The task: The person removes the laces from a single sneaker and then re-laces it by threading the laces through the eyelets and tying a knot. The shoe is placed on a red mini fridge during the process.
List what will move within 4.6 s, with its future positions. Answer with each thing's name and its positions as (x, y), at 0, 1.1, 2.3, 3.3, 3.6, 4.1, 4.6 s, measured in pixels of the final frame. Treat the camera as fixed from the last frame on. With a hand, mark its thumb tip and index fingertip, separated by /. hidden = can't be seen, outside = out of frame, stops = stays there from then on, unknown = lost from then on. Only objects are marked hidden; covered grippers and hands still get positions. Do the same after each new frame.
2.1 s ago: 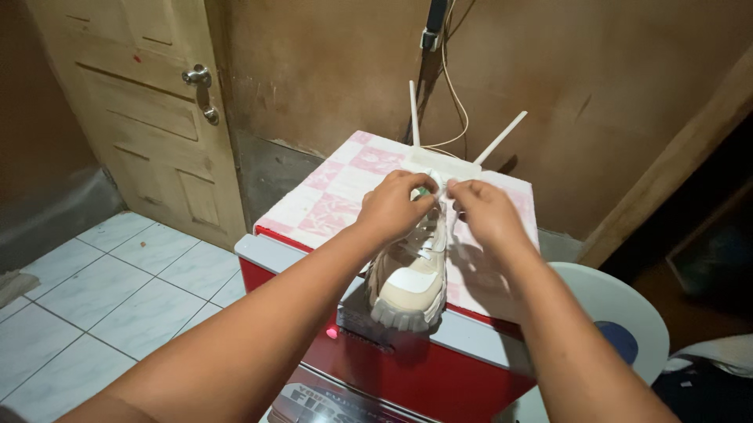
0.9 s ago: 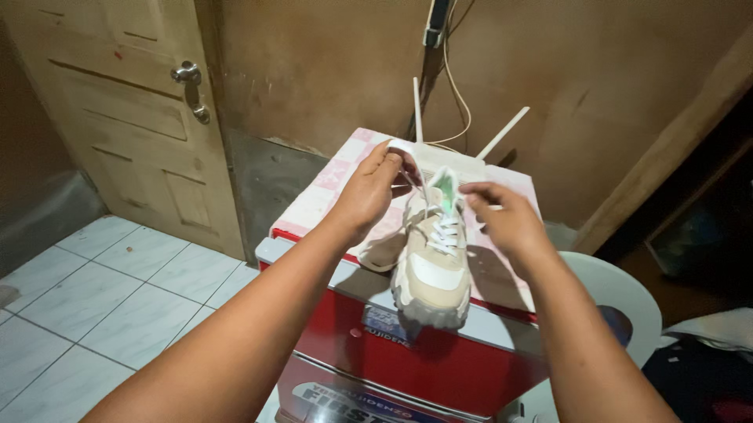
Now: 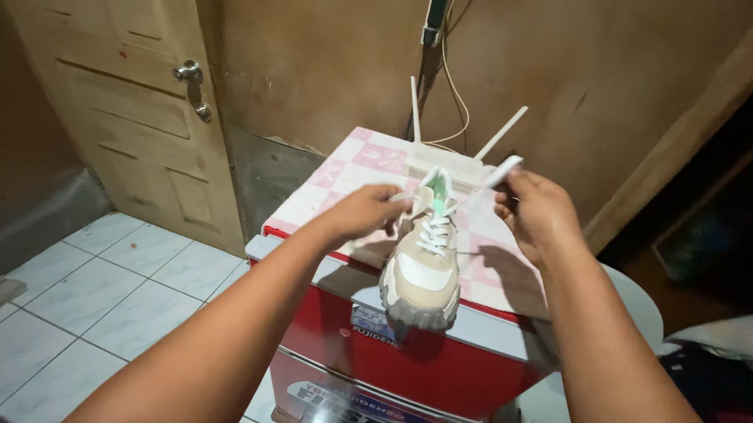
white shoelace: (445, 215) (429, 208) (450, 179) (434, 203) (442, 200) (451, 170) (455, 188)
left hand: (410, 205)/(410, 215) (402, 161)/(415, 171) (450, 206)/(441, 197) (437, 154)/(447, 165) (449, 147)/(461, 158) (455, 183)/(448, 181) (439, 223)/(434, 218)
right hand: (515, 173)/(499, 179) (442, 204)/(436, 196) (458, 140)/(449, 148) (441, 189)/(436, 189) (450, 179)/(438, 181) (464, 136)/(454, 144) (482, 123)/(473, 128)

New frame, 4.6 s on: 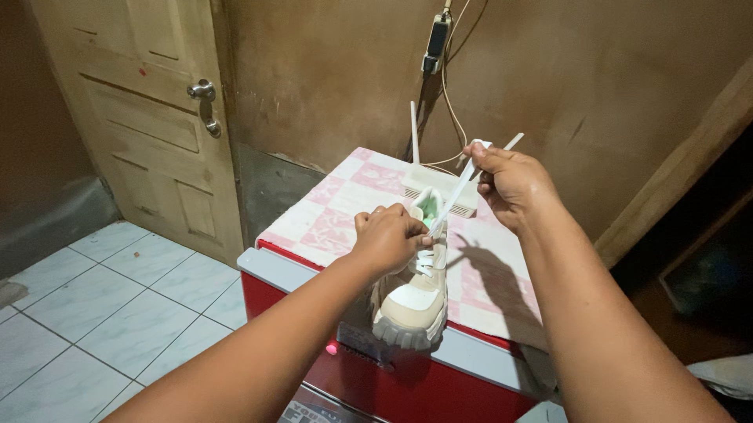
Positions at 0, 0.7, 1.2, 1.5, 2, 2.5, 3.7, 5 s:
white shoelace: (447, 209) (449, 203) (442, 210) (442, 208) (434, 218) (430, 228) (429, 241) (426, 238)
left hand: (431, 243)/(427, 238) (442, 216)/(438, 223) (430, 237)/(427, 237) (429, 225)/(429, 232) (420, 197)/(431, 208) (365, 172)/(382, 177) (400, 156)/(419, 166) (408, 221)/(406, 213)
right hand: (473, 147)/(465, 152) (455, 167)/(445, 171) (452, 174)/(442, 181) (461, 171)/(448, 178) (471, 163)/(459, 170) (523, 157)/(506, 166) (468, 217)/(457, 231) (487, 225)/(480, 231)

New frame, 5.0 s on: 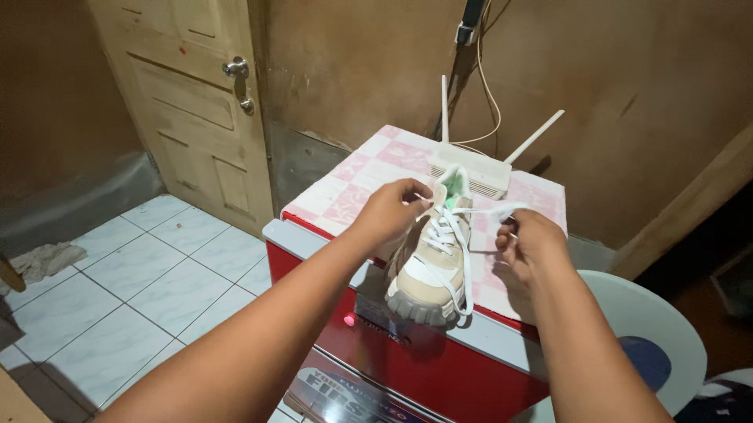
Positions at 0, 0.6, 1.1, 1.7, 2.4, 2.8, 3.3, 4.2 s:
white shoelace: (449, 221) (453, 228) (452, 227) (458, 211) (477, 193) (463, 196) (468, 207) (471, 215)
left hand: (431, 203)/(429, 195) (441, 222)/(424, 209) (425, 227)/(421, 219) (423, 226)/(420, 215) (455, 174)/(456, 190) (474, 166)/(479, 183) (470, 189)/(455, 224) (479, 203)/(478, 215)
right hand: (515, 211)/(507, 216) (475, 220)/(478, 225) (491, 205)/(479, 216) (513, 184)/(496, 197) (548, 187)/(533, 206) (507, 188)/(499, 212) (495, 191)/(487, 215) (507, 188)/(501, 195)

